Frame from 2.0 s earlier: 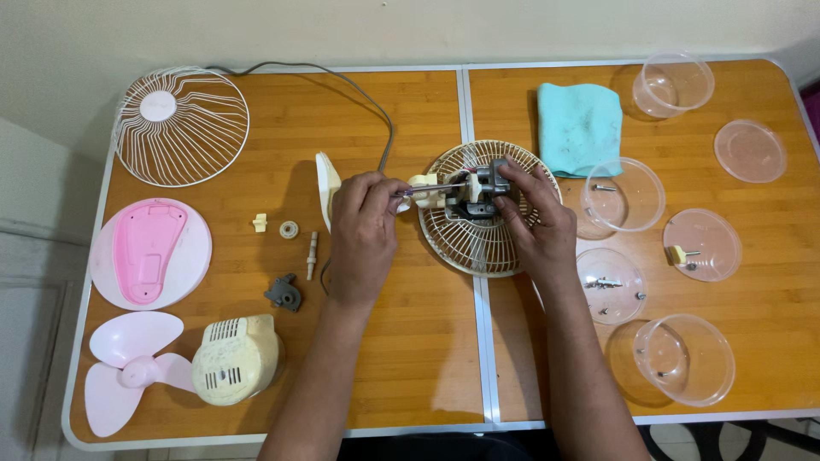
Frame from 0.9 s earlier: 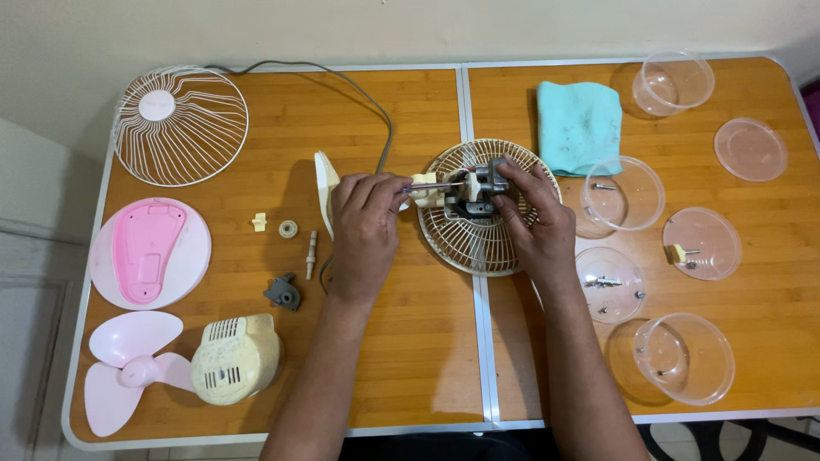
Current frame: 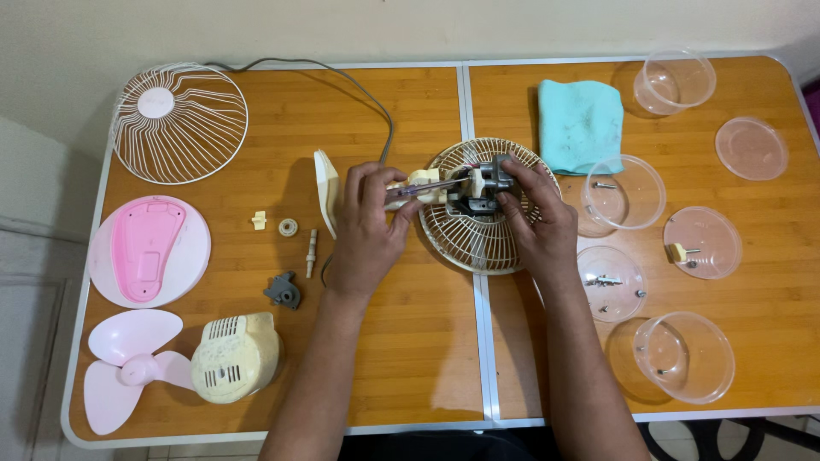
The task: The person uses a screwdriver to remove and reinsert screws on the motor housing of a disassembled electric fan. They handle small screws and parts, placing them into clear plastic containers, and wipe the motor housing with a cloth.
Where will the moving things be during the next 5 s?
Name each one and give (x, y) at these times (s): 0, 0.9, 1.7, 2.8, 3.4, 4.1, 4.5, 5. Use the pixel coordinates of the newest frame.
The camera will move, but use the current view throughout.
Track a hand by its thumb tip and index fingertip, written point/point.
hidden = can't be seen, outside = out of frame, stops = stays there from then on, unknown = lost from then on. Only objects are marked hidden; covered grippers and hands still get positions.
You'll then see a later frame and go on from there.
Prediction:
left hand: (417, 206)/(397, 184) (409, 193)/(404, 183) (403, 202)/(414, 185) (407, 199)/(398, 186) (406, 201)/(394, 187) (408, 201)/(394, 184) (405, 198)/(392, 188) (413, 202)/(387, 184)
right hand: (501, 195)/(506, 164) (499, 199)/(502, 165) (499, 199)/(502, 164) (501, 200)/(513, 171) (492, 201)/(500, 171) (496, 198)/(502, 168) (492, 200)/(501, 169) (477, 200)/(484, 173)

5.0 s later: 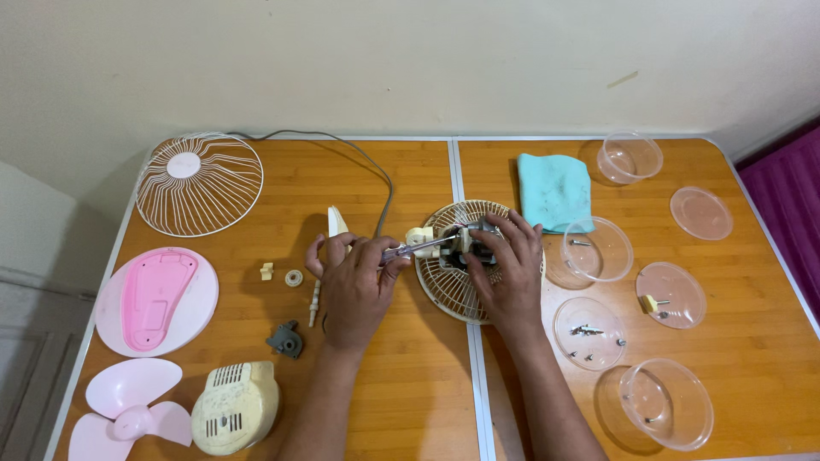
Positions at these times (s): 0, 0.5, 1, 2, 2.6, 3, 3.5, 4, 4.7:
right hand: (467, 257)/(473, 233) (456, 256)/(459, 233) stops

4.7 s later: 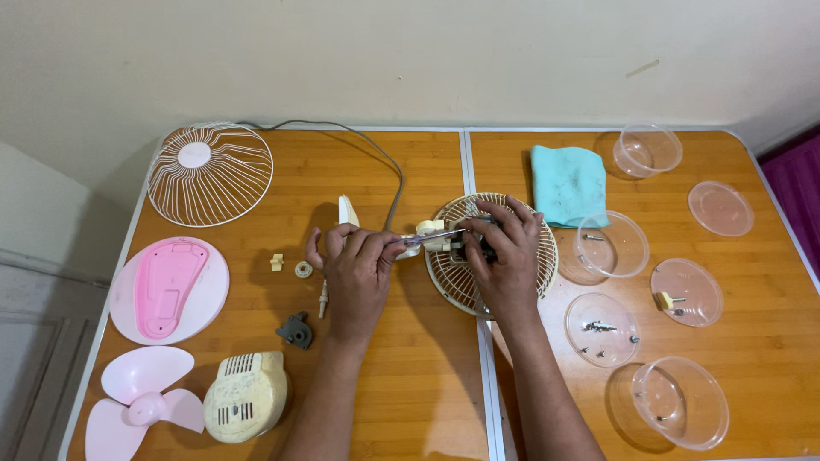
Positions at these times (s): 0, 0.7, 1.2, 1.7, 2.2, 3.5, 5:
purple-handled screwdriver: (415, 239) (416, 239) (416, 239) (416, 239) (417, 239) (416, 261) hidden
small metal screw: hidden hidden hidden hidden hidden (471, 254) (589, 411)
left hand: (407, 244)/(394, 239) (405, 246)/(396, 239) (405, 244)/(396, 238) (404, 245)/(395, 240) (405, 243)/(395, 239) (402, 266)/(394, 259) (529, 407)/(527, 383)
right hand: (467, 238)/(465, 226) (464, 238)/(475, 217) (464, 237)/(466, 226) (465, 236)/(464, 227) (466, 241)/(471, 217) (470, 261)/(477, 250) (585, 422)/(595, 409)

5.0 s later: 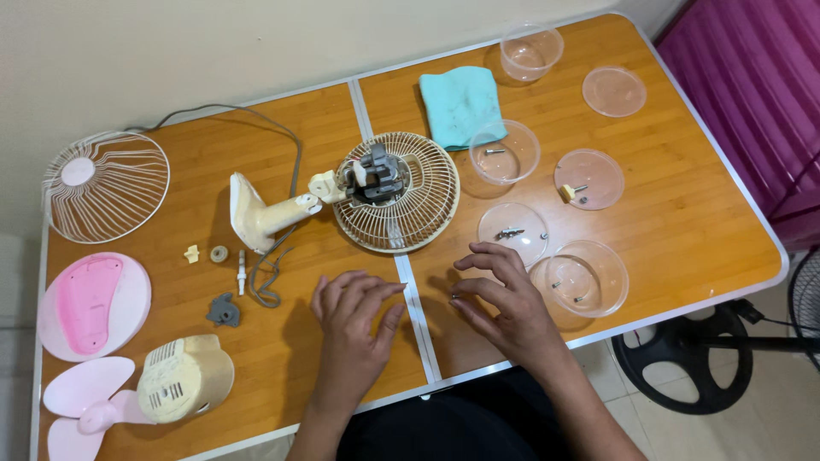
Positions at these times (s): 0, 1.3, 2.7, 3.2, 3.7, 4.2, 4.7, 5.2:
clear round plastic lid: (614, 91) (611, 88) (635, 220) (635, 246) (636, 247) (641, 254) stops
small metal screw: (454, 296) (641, 103) (636, 245) (627, 274) stops
left hand: (404, 308)/(400, 288) (617, 127)/(641, 102) (628, 236)/(632, 235) (648, 271)/(618, 267) (643, 264)/(622, 263) (645, 271)/(644, 248) (603, 314)/(615, 274) (527, 326)/(533, 281)
right hand: (454, 307)/(456, 292) (661, 103)/(666, 93) (658, 240)/(668, 236) (652, 270)/(659, 266) (651, 269)/(657, 263) (667, 275)/(669, 266) (670, 287)/(676, 272) (583, 286)/(588, 265)

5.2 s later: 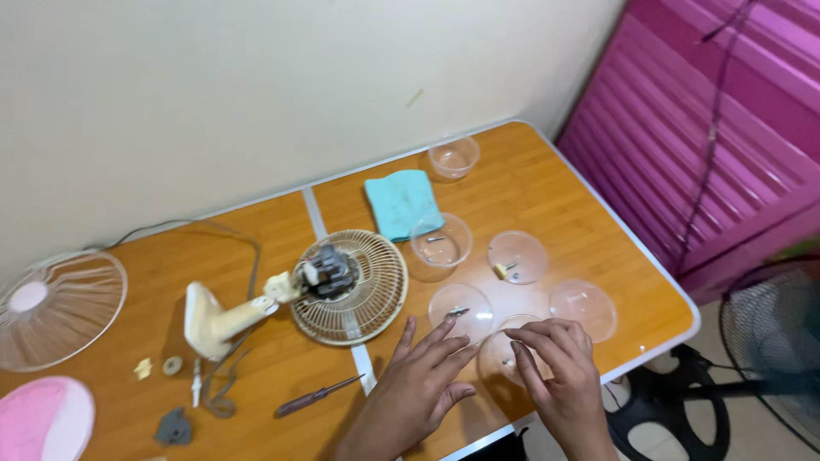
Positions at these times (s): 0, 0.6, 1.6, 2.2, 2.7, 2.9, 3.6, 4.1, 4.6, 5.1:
purple-handled screwdriver: (320, 394) (320, 394) (323, 393) (316, 391) (315, 401) (314, 403) (305, 405) stops
left hand: (472, 394)/(472, 349) (350, 411)/(360, 385) (300, 414)/(297, 393) (299, 406)/(295, 392) (303, 412)/(306, 399) (304, 412)/(308, 400) (287, 333)/(265, 300) (300, 288)/(276, 257) stops
right hand: (513, 349)/(512, 330) (382, 371)/(373, 353) (329, 380)/(320, 364) (329, 391)/(321, 367) (329, 397)/(326, 384) (328, 400)/(328, 390) (324, 306)/(313, 290) (299, 283)/(291, 267) stops

